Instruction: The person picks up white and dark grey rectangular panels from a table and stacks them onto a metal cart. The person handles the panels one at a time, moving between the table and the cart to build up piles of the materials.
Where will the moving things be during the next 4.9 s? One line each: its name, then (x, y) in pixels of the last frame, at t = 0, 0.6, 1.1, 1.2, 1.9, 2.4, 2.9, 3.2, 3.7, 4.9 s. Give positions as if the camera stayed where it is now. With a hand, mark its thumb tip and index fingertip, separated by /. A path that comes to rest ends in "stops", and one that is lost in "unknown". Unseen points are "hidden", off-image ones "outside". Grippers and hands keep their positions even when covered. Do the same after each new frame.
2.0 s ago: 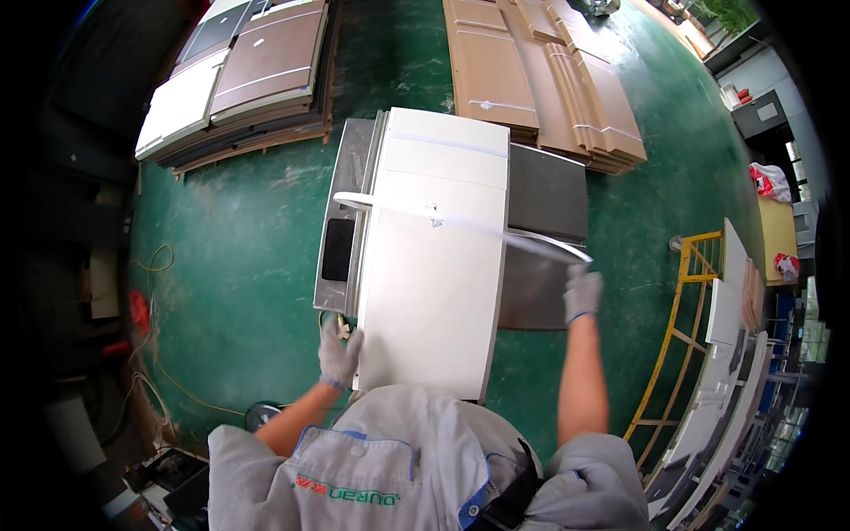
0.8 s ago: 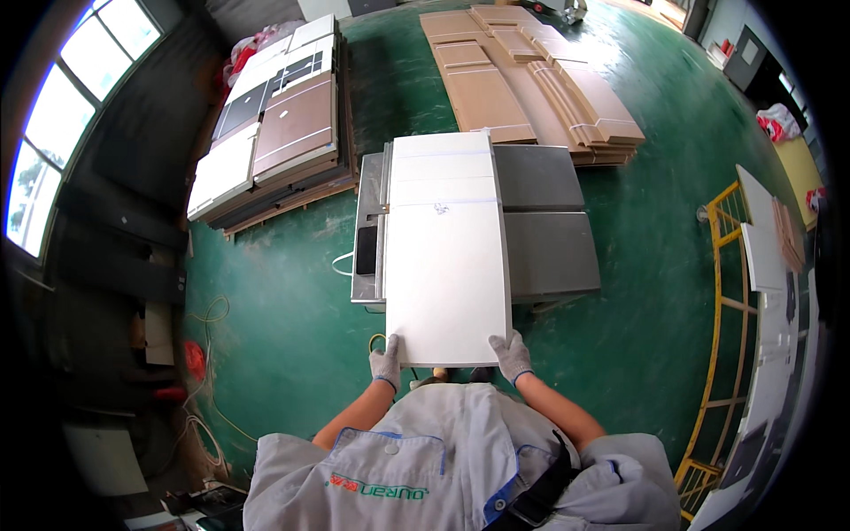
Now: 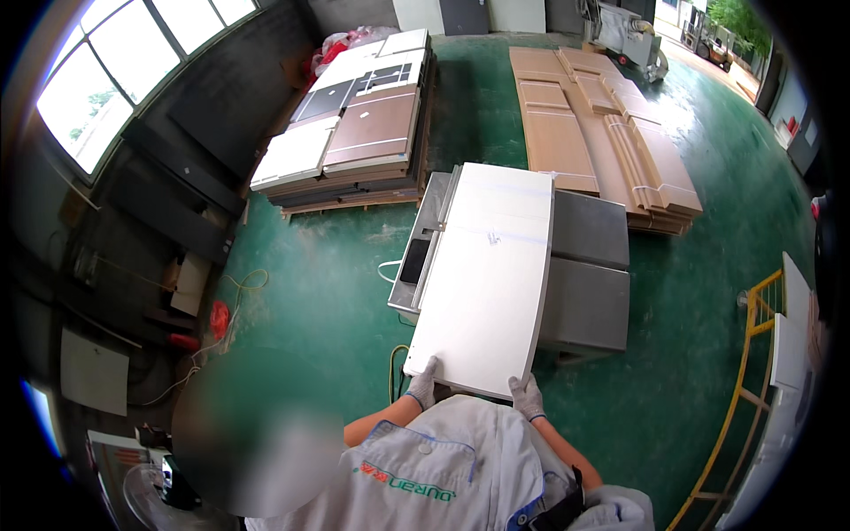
bundle of white panels: (489, 268) (497, 233) (505, 188) (505, 188) (504, 181) (501, 181) (501, 181) (501, 181) (501, 181) (514, 184)
white plastic strap: hidden hidden (613, 258) (613, 258) (537, 213) (431, 223) (434, 188) (452, 193) (425, 204) hidden
left hand: (433, 356)/(439, 360) (454, 317)/(461, 322) (467, 251)/(467, 274) (463, 254)/(464, 279) (470, 256)/(467, 269) (348, 238)/(348, 240) (374, 207)/(378, 207) (405, 226)/(409, 226) (394, 242)/(397, 232) (454, 139)/(455, 134)
right hand: (512, 378)/(520, 374) (536, 328)/(538, 323) (574, 267)/(588, 270) (602, 270)/(622, 279) (479, 240)/(477, 233) (494, 230)/(497, 223) (500, 232)/(504, 223) (500, 234)/(503, 224) (466, 240)/(493, 222) (498, 258)/(515, 289)

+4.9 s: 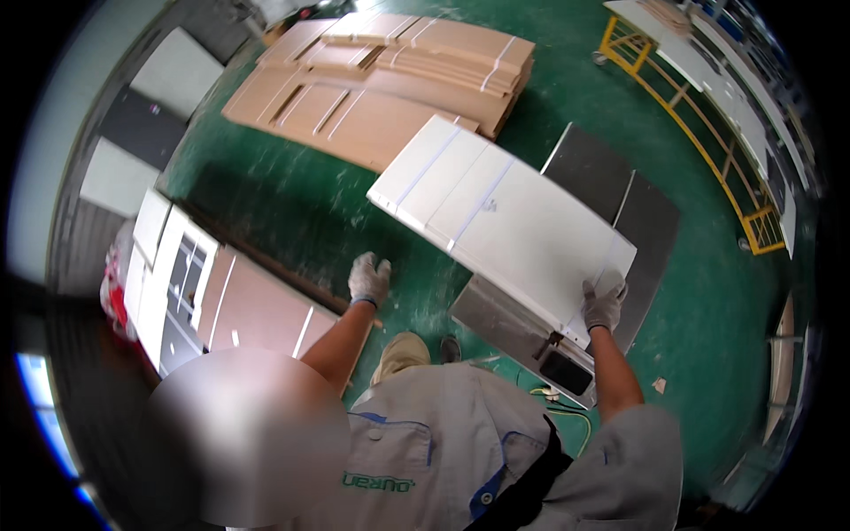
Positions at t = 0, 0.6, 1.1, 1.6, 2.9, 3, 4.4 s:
bundle of white panels: (502, 219) (495, 222) (497, 219) (367, 306) outside outside (180, 422)
white plastic strap: (482, 203) (471, 209) (472, 206) (334, 340) outside outside (161, 416)
left hand: (385, 258)/(370, 251) (412, 162)/(401, 186) (410, 180)/(401, 206) (272, 387)/(288, 368) outside outside (150, 387)/(159, 391)
right hand: (586, 285)/(623, 282) (599, 301)/(616, 310) (636, 261)/(640, 264) (505, 176)/(492, 178) (222, 507)/(233, 505) (215, 508)/(226, 507) (205, 445)/(217, 443)

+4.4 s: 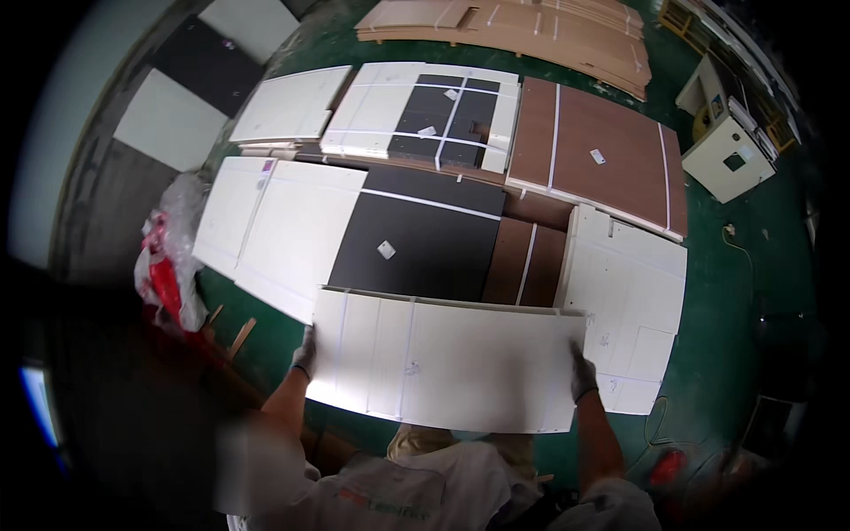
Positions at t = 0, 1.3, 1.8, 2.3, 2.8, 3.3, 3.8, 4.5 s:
bundle of white panels: (445, 362) (462, 217) (462, 217) (462, 217) (462, 217) hidden hidden hidden
left hand: (312, 332)/(323, 343) (430, 412)/(424, 405) (557, 420)/(549, 417) (673, 399)/(664, 392) (748, 334)/(739, 331) (752, 263)/(745, 261) (782, 211)/(779, 210) (792, 173)/(787, 170)
right hand: (577, 342)/(570, 344) (506, 486)/(509, 486) (613, 503)/(612, 505) (641, 517)/(638, 518) (736, 414)/(732, 417) (782, 329)/(779, 332) (791, 294)/(789, 297) (799, 260)/(797, 265)

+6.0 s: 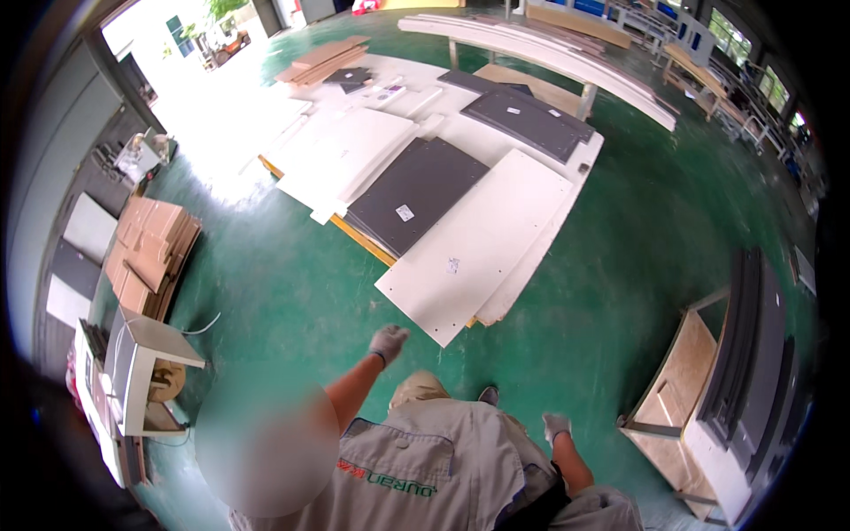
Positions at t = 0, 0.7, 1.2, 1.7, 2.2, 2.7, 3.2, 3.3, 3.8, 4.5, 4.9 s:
long white panel: (478, 242) (502, 248) (476, 227) (489, 236) (476, 214) (410, 149) stops
white rectangular panel: (345, 157) (345, 157) (345, 157) (345, 157) (327, 159) (321, 147) (270, 139) (259, 140) stops
white rectangular panel: hidden hidden hidden hidden hidden hidden (352, 145) (352, 145) (352, 145) (348, 152) (340, 165)
left hand: (405, 330)/(397, 329) (437, 331)/(433, 338) (406, 284)/(402, 293) (365, 270)/(366, 279) (306, 207)/(311, 216) (303, 199)/(308, 200) (247, 176)/(247, 172) (236, 169)/(236, 168) (225, 175)/(222, 177) (275, 179)/(282, 180) (294, 203)/(297, 206)
right hand: (540, 414)/(544, 419) (513, 358)/(510, 370) (474, 325)/(470, 339) (480, 315)/(488, 335) (440, 299)/(468, 313) (352, 198)/(366, 208) (291, 144)/(301, 147) (280, 145)/(292, 149) (259, 152)/(264, 154) (344, 199)/(365, 203) (329, 217)/(347, 231)

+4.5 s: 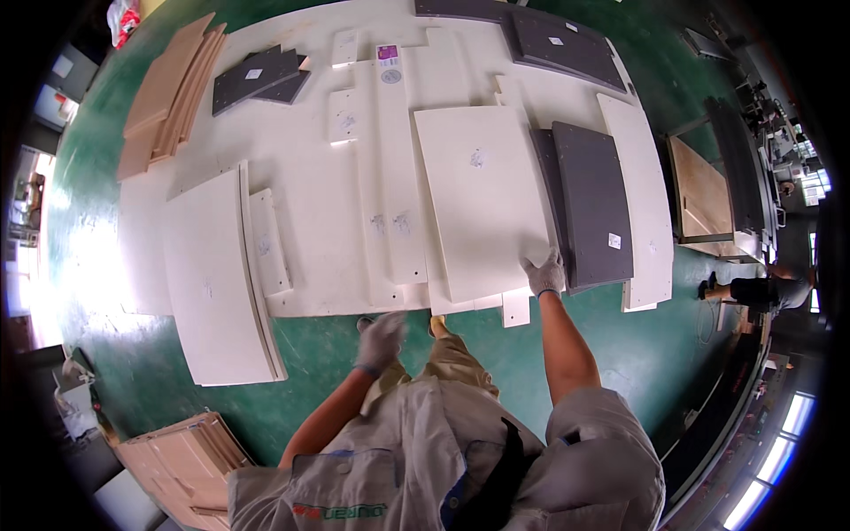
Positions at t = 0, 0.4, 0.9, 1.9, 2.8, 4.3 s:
white rectangular panel: (483, 199) (483, 225) (401, 257) (214, 299) (203, 325) (209, 318)
left hand: (395, 325)/(392, 313) (455, 321)/(433, 314) (366, 329)/(357, 337) (241, 369)/(249, 360) (224, 405)/(231, 397) (189, 341)/(188, 333)
right hand: (523, 262)/(555, 249) (523, 294)/(549, 289) (468, 303)/(464, 304) (268, 332)/(286, 301) (219, 238)/(231, 201) (231, 252)/(245, 208)

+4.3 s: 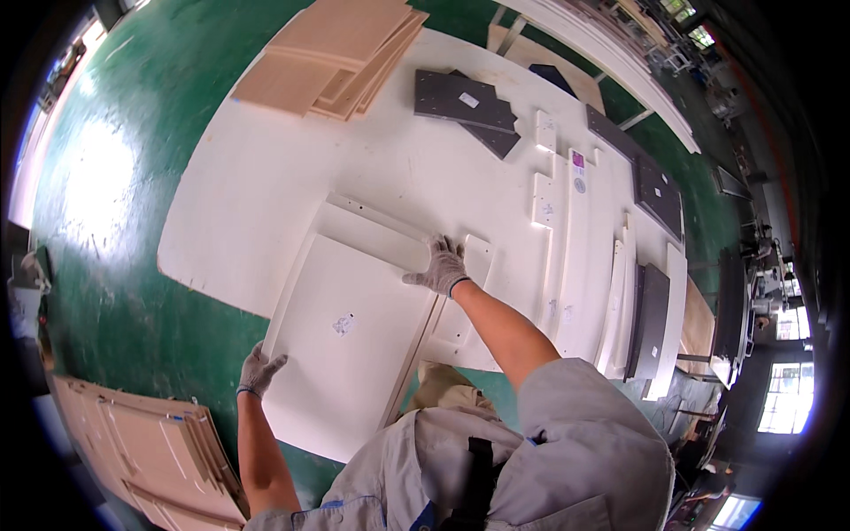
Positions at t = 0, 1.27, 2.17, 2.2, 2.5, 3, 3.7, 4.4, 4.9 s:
white rectangular panel: (343, 342) (327, 301) (335, 307) (330, 312) (351, 332) (476, 371) (636, 348) (667, 224) (682, 220)
left hand: (284, 357)/(273, 341) (265, 282)/(239, 264) (281, 298)/(256, 282) (273, 307)/(248, 290) (285, 359)/(261, 347) (397, 364)/(393, 376) (582, 322)/(566, 330) (524, 411)/(528, 418) (572, 388)/(568, 395)
right hand: (405, 280)/(429, 238) (369, 327)/(379, 329) (369, 345)/(386, 350) (366, 353)/(382, 358) (358, 388)/(358, 381) (494, 394)/(483, 405) (617, 381)/(610, 380) (660, 237)/(648, 243) (661, 266)/(659, 266)

